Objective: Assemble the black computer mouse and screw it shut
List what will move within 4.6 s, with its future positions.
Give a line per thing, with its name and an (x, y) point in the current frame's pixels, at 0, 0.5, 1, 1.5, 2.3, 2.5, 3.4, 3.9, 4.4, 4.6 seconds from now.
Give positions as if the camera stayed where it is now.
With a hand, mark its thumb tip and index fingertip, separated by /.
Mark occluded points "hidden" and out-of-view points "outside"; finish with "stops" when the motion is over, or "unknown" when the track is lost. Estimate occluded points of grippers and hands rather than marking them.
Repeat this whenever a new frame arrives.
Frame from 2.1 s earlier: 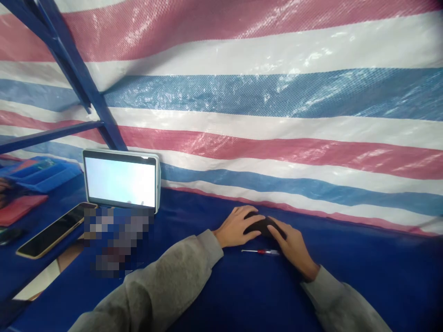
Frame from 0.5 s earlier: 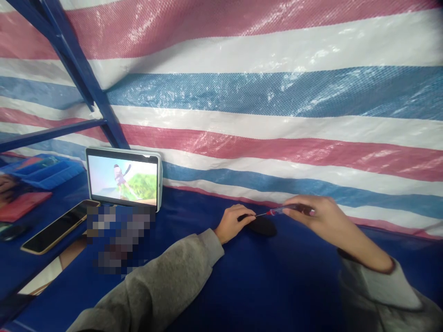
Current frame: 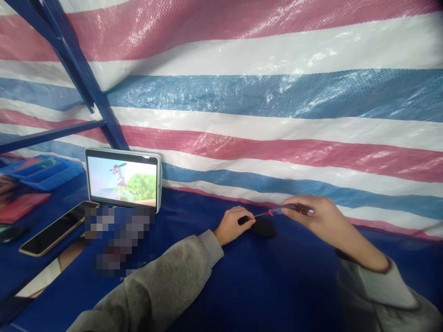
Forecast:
small screwdriver with red collar: (271, 213) (271, 214) (269, 215) (270, 215) (264, 217) (263, 216) (282, 211) (278, 216) (282, 209) (282, 209)
left hand: (258, 220)/(255, 221) (255, 222)/(254, 223) (256, 222)/(255, 223) (256, 223)/(255, 223) (258, 226)/(255, 225) (259, 226)/(257, 223) (263, 239)/(263, 220) (262, 238)/(264, 221) stops
right hand: (282, 208)/(282, 210) (279, 210)/(278, 211) (276, 211)/(276, 211) (278, 211)/(277, 211) (268, 215)/(265, 213) (266, 213)/(263, 212) (282, 204)/(287, 208) (283, 207)/(284, 214) (288, 200)/(288, 206) (286, 201)/(287, 206)

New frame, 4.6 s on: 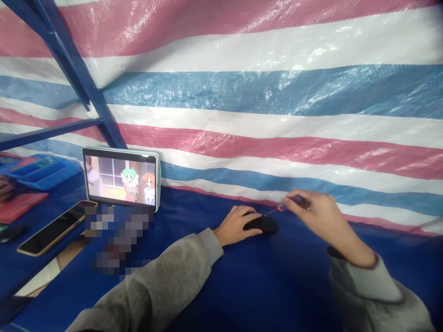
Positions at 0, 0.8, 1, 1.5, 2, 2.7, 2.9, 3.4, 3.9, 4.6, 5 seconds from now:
small screwdriver with red collar: (281, 207) (268, 211) (268, 211) (265, 214) (279, 208) (282, 207) (280, 208) (283, 213) (288, 218) stops
left hand: (262, 232)/(263, 217) (257, 219)/(254, 221) (257, 221)/(255, 221) (260, 227)/(254, 225) (264, 236)/(265, 221) (262, 234)/(264, 218) (262, 236)/(264, 219) (263, 237)/(266, 221) (261, 237)/(268, 221) stops
right hand: (285, 199)/(286, 204) (272, 204)/(273, 209) (271, 205)/(273, 210) (262, 213)/(264, 211) (277, 199)/(282, 206) (280, 199)/(287, 204) (278, 200)/(285, 204) (283, 203)/(280, 202) (291, 209)/(284, 208) stops

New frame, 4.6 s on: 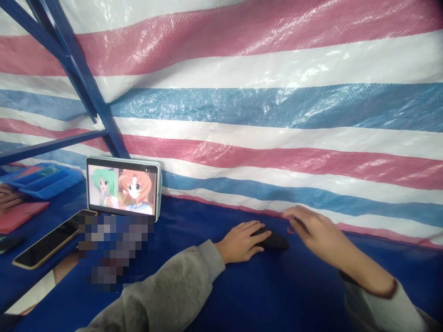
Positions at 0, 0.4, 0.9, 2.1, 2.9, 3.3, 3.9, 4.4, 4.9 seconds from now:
right hand: (292, 219)/(284, 220) (292, 218)/(287, 221) (289, 217)/(287, 223) (288, 208)/(285, 196) (303, 205)/(298, 218) (304, 210)/(301, 223) (309, 209)/(302, 219) (308, 212)/(303, 219) (312, 214)/(301, 218)

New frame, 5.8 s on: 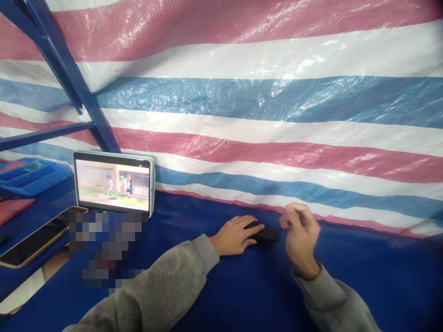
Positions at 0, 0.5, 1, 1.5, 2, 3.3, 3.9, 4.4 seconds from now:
right hand: (290, 207)/(288, 212) (298, 205)/(293, 217) (303, 202)/(301, 212) (303, 205)/(302, 210) (299, 201)/(296, 210) (294, 214)/(279, 203) (291, 210)/(287, 207) (286, 211)/(273, 198)

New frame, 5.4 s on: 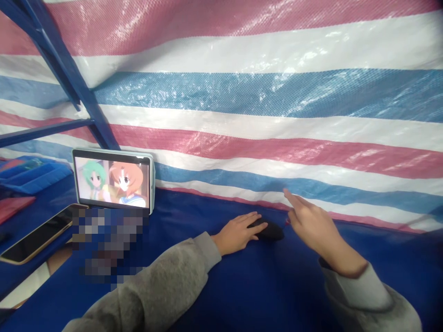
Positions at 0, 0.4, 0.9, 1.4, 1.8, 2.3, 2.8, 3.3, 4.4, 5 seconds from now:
right hand: (293, 209)/(283, 189) (283, 205)/(280, 193) (280, 206)/(272, 191) (292, 194)/(283, 200) (301, 192)/(297, 209) (305, 196)/(305, 212) (306, 198)/(305, 208) (308, 199)/(303, 209) (304, 199)/(302, 208) (302, 198)/(303, 209)

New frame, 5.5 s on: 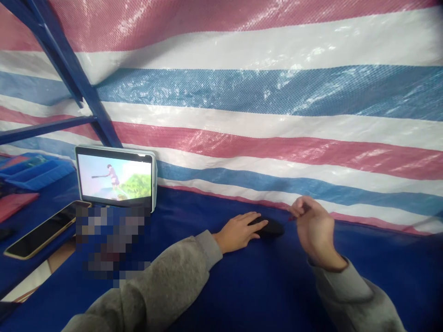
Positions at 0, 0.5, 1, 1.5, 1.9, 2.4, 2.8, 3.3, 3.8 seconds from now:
right hand: (303, 199)/(305, 209) (306, 199)/(307, 210) (305, 200)/(304, 209) (305, 200)/(304, 209) (306, 198)/(302, 210) (307, 201)/(305, 211) (303, 202)/(297, 207) (299, 200)/(297, 206) (289, 198)/(291, 201)

